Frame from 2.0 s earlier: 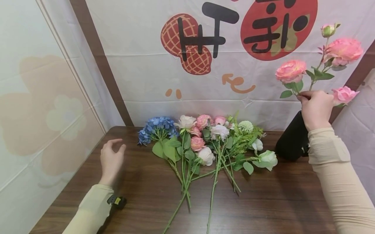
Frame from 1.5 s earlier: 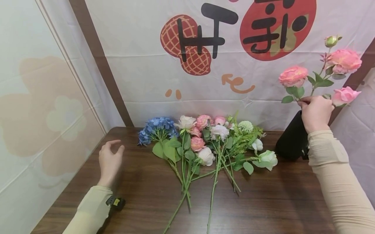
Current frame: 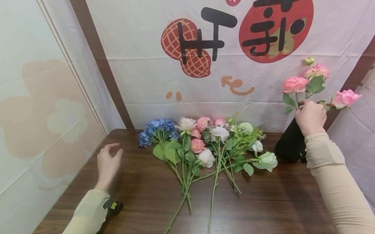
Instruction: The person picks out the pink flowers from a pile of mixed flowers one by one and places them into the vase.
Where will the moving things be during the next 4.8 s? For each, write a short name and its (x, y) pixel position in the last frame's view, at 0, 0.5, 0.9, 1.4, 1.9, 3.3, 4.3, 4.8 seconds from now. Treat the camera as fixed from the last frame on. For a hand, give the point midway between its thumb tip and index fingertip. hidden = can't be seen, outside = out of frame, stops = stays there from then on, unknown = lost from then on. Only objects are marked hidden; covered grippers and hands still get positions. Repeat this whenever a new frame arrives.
pink peony stem with two blooms and a bud: (306, 88) (305, 89) (307, 91) (311, 94) (312, 96) (315, 94) (313, 99) (313, 99)
left hand: (112, 147) (110, 146) (110, 146) (111, 146) (111, 146) (132, 135) (161, 129) (176, 133)
right hand: (292, 106) (290, 102) (296, 103) (298, 108) (302, 111) (290, 103) (256, 106) (239, 118)

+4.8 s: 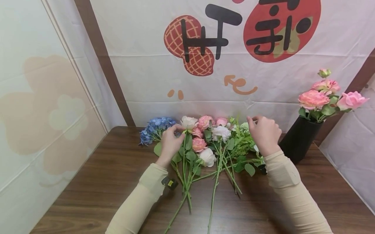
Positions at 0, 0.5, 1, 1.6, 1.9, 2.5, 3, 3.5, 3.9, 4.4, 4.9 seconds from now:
pink peony stem with two blooms and a bud: (198, 141) (198, 141) (198, 141) (198, 141) (198, 141) (198, 141) (199, 141) (200, 142) (200, 142) (198, 138) (197, 133)
cream rose with leafy stem: (189, 124) (189, 124) (189, 124) (186, 124) (180, 128) stops
left hand: (177, 132) (186, 140) (188, 147) (184, 149) (179, 153) (180, 145) (184, 139) (185, 140) (185, 140) (184, 137) (184, 130)
right hand: (242, 118) (229, 128) (224, 133) (227, 134) (230, 133) (232, 133) (230, 135) stops

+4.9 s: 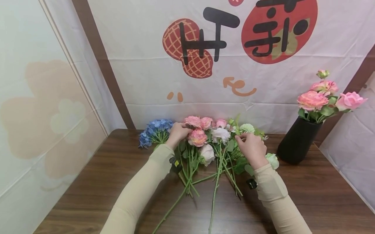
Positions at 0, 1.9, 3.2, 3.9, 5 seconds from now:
pink peony stem with two blooms and a bud: (196, 135) (192, 118) (184, 107) (195, 114) (204, 123)
left hand: (184, 132) (179, 114) (170, 105) (184, 111) (194, 120)

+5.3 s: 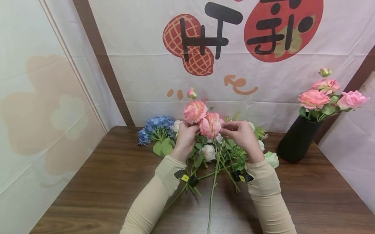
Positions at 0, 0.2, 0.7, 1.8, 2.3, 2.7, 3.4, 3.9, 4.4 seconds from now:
pink peony stem with two blooms and a bud: (206, 122) (207, 123) (206, 123) (224, 102) (240, 92) (253, 85) (279, 76) (288, 76) (298, 76)
left hand: (195, 120) (195, 121) (194, 121) (179, 123) (170, 127) (162, 129) (152, 133) (145, 135) (138, 138)
right hand: (212, 129) (212, 129) (213, 128) (227, 112) (239, 105) (250, 100) (273, 94) (285, 91) (296, 88)

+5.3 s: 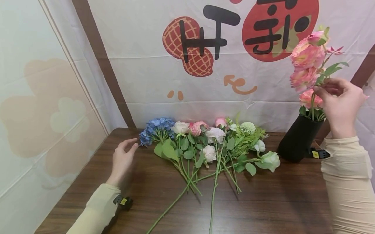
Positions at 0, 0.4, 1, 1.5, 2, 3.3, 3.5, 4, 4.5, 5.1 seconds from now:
pink peony stem with two blooms and a bud: (312, 72) (318, 76) (320, 81) (313, 91) (311, 95) stops
left hand: (129, 141) (128, 142) (127, 142) (127, 142) (126, 142) (122, 143) stops
right hand: (309, 82) (312, 88) (314, 95) (306, 105) (307, 105) (312, 103) (313, 105) (312, 103) (305, 104) (305, 106)

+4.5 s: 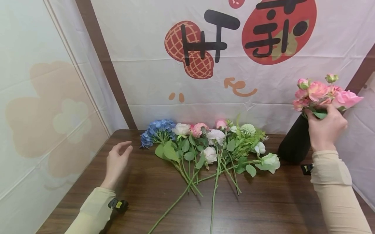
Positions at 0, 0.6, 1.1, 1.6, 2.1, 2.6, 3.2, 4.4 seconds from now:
left hand: (123, 143) (123, 144) (123, 143) (127, 139) (136, 135) (145, 130) (154, 126) (172, 129)
right hand: (304, 106) (304, 108) (304, 108) (308, 109) (309, 112) (297, 113) (272, 118) (246, 125)

